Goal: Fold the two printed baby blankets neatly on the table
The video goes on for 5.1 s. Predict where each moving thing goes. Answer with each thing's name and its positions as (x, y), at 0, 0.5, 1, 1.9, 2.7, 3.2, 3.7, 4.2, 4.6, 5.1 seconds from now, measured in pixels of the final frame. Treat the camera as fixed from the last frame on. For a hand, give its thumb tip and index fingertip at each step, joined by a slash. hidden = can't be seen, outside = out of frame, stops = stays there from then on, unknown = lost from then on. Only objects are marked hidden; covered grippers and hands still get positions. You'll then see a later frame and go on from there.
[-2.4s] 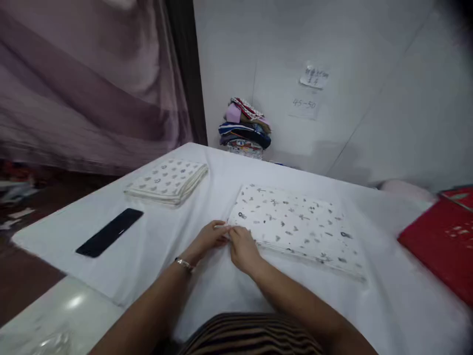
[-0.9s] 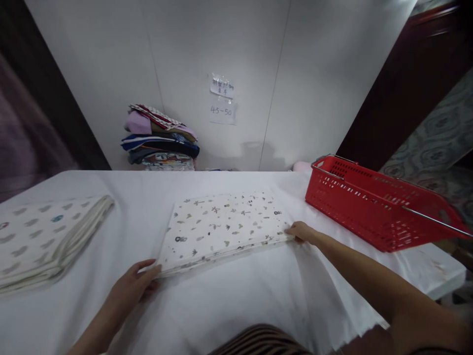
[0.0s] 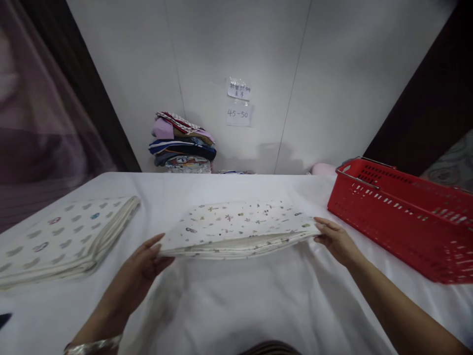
white baby blanket with small scattered prints: (242, 227) (239, 183) (245, 192) (249, 211) (254, 209) stops
right hand: (317, 227)/(315, 218) (308, 160)/(309, 157) (294, 199)/(295, 195) (300, 228)/(297, 226) (270, 230)/(267, 233) stops

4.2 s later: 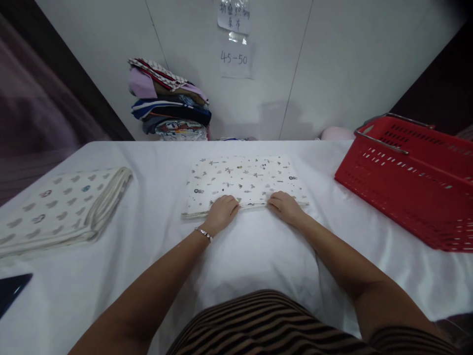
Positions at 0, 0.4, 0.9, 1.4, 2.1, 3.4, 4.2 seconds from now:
white baby blanket with small scattered prints: (245, 182) (245, 183) (245, 183) (246, 185) (243, 187) (226, 197) (226, 197)
left hand: (240, 207)/(238, 209) (241, 206)/(240, 208) (240, 206)/(238, 209) (240, 211)/(238, 209) (238, 207)/(237, 208) (235, 213)/(235, 213) (223, 212)/(228, 209)
right hand: (269, 204)/(267, 205) (269, 203)/(267, 204) (270, 202)/(267, 204) (269, 206)/(267, 206) (269, 203)/(266, 202) (271, 211)/(265, 209) (291, 207)/(288, 197)

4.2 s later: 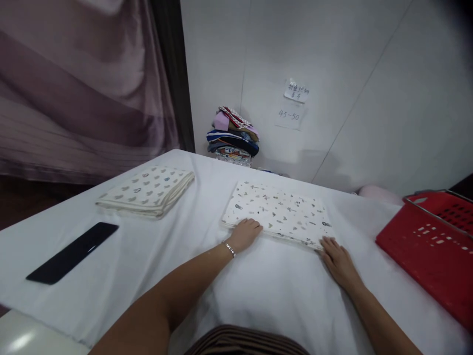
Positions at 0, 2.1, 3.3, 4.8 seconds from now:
white baby blanket with small scattered prints: (278, 212) (273, 236) (273, 233) (268, 235)
right hand: (323, 253)/(320, 241) (341, 252)/(342, 251) (324, 210)/(326, 211) (298, 210)/(298, 204)

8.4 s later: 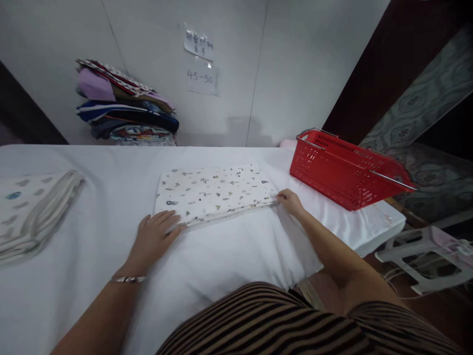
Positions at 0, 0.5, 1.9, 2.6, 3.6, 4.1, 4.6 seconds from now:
left hand: (179, 225)/(181, 218) (230, 209)/(231, 211) (236, 211)/(237, 211) (242, 208)/(240, 210) (245, 202)/(243, 206) (245, 209)/(243, 211) (242, 210)/(243, 210)
right hand: (278, 198)/(276, 198) (272, 200)/(268, 201) (271, 203)/(267, 204) (269, 203)/(265, 204) (262, 204)/(260, 205) (264, 206)/(262, 207) (279, 202)/(275, 200)

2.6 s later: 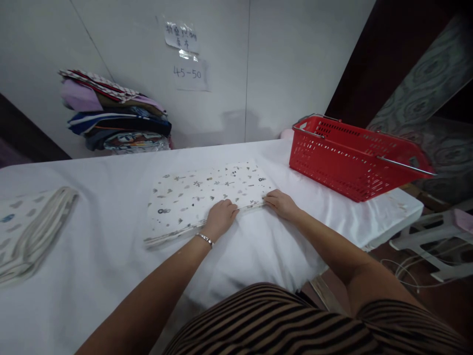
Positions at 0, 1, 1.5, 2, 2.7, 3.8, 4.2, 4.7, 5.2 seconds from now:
left hand: (237, 211)/(236, 213) (240, 204)/(239, 208) (240, 211)/(239, 213) (238, 212)/(240, 212) (237, 213)/(241, 210) (229, 213)/(240, 203) (233, 217)/(243, 207) (235, 221)/(242, 209) (201, 230)/(210, 216)
right hand: (266, 203)/(263, 203) (259, 204)/(257, 205) (260, 206)/(259, 207) (277, 201)/(273, 198) (273, 197)/(276, 199) (273, 191)/(274, 189) (276, 198)/(275, 193) (253, 212)/(247, 200) (250, 221)/(244, 207)

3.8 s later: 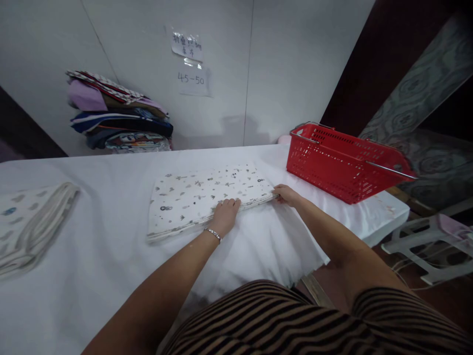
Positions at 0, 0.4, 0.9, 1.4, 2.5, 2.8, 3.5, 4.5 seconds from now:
left hand: (230, 212)/(240, 203) (233, 215)/(243, 207) (235, 219)/(242, 208) (202, 227)/(211, 214) (159, 246)/(171, 226) (136, 245)/(142, 242) (147, 246)/(150, 247) (144, 248)/(150, 249)
right hand: (271, 192)/(273, 190) (274, 199)/(273, 194) (252, 211)/(246, 200) (249, 220)/(243, 206) (215, 231)/(207, 222) (181, 231)/(177, 233) (159, 238)/(160, 240) (157, 237)/(160, 241)

